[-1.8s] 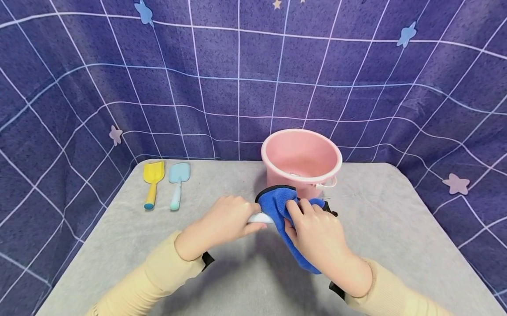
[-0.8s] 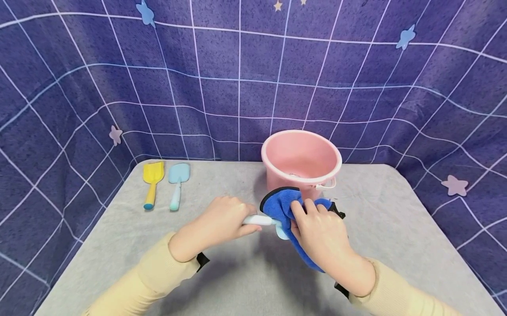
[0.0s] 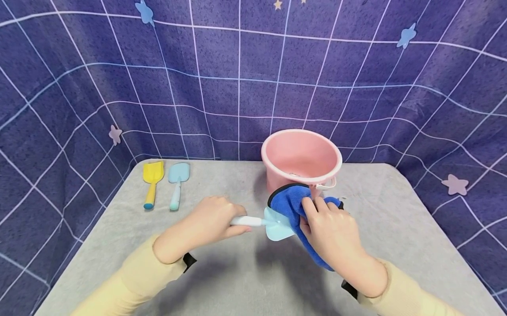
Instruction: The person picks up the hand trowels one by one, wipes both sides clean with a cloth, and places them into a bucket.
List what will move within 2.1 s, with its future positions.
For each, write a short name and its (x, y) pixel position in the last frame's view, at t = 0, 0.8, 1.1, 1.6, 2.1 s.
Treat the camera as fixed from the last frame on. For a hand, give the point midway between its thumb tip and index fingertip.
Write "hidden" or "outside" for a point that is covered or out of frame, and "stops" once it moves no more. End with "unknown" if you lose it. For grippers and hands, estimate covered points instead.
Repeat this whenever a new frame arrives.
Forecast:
pointed light blue trowel with white handle: (264, 222) (249, 217) (246, 214) (246, 205) (253, 197)
blue cloth with black trim: (297, 211) (312, 212) (315, 218) (316, 230) (312, 232)
left hand: (240, 227) (223, 225) (219, 222) (220, 213) (225, 206)
right hand: (303, 210) (318, 206) (320, 211) (315, 211) (309, 209)

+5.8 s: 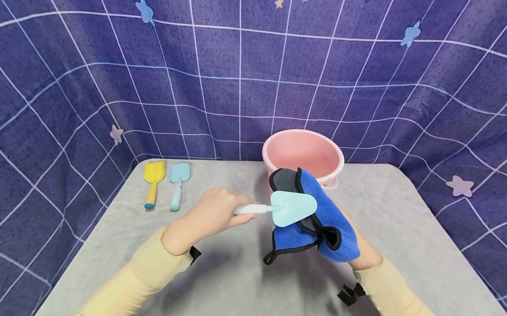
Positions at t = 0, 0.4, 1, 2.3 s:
pointed light blue trowel with white handle: (273, 209) (265, 210) (256, 213) (249, 197)
left hand: (243, 215) (238, 218) (229, 220) (223, 205)

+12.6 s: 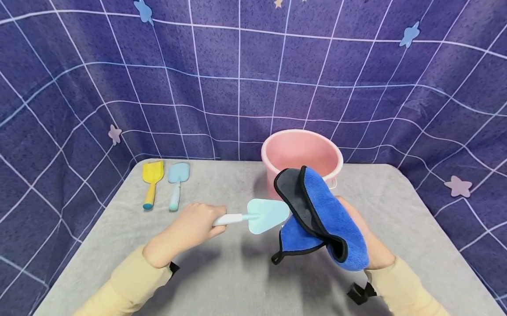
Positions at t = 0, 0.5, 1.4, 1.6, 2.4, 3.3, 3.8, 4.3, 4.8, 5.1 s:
pointed light blue trowel with white handle: (249, 216) (239, 214) (231, 183) (233, 174) (244, 149) (269, 145) (283, 151) (287, 157) (288, 166) (290, 169)
blue cloth with black trim: (322, 220) (326, 221) (328, 227) (329, 228) (319, 229) (303, 229) (301, 231) stops
left hand: (214, 225) (206, 223) (198, 193) (202, 184) (215, 159) (244, 151) (261, 153) (275, 156) (276, 161) (278, 162)
right hand: (320, 209) (328, 207) (323, 203) (323, 204) (308, 206) (296, 216) (294, 217) stops

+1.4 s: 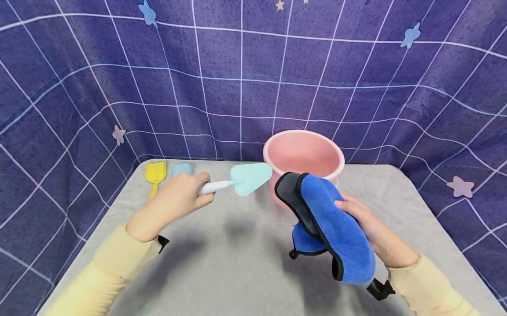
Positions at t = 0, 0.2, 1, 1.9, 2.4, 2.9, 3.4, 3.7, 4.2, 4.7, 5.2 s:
pointed light blue trowel with white handle: (234, 183) (235, 174) (246, 149) (271, 145) (285, 151) (289, 157) (290, 167) (292, 169) (295, 174) (295, 175) (291, 172)
blue cloth with black trim: (330, 226) (331, 227) (320, 228) (305, 228) stops
left hand: (201, 192) (204, 184) (218, 158) (246, 151) (263, 153) (276, 156) (278, 161) (279, 162) (283, 168) (282, 167) (278, 160)
right hand: (324, 203) (324, 204) (309, 206) (297, 215) (295, 216) stops

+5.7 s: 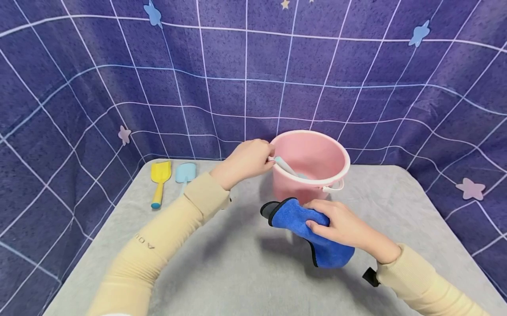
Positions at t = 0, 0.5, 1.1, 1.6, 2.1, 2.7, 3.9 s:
left hand: (266, 160) (240, 165) (214, 178) (194, 187) (181, 195) (179, 197) (175, 189)

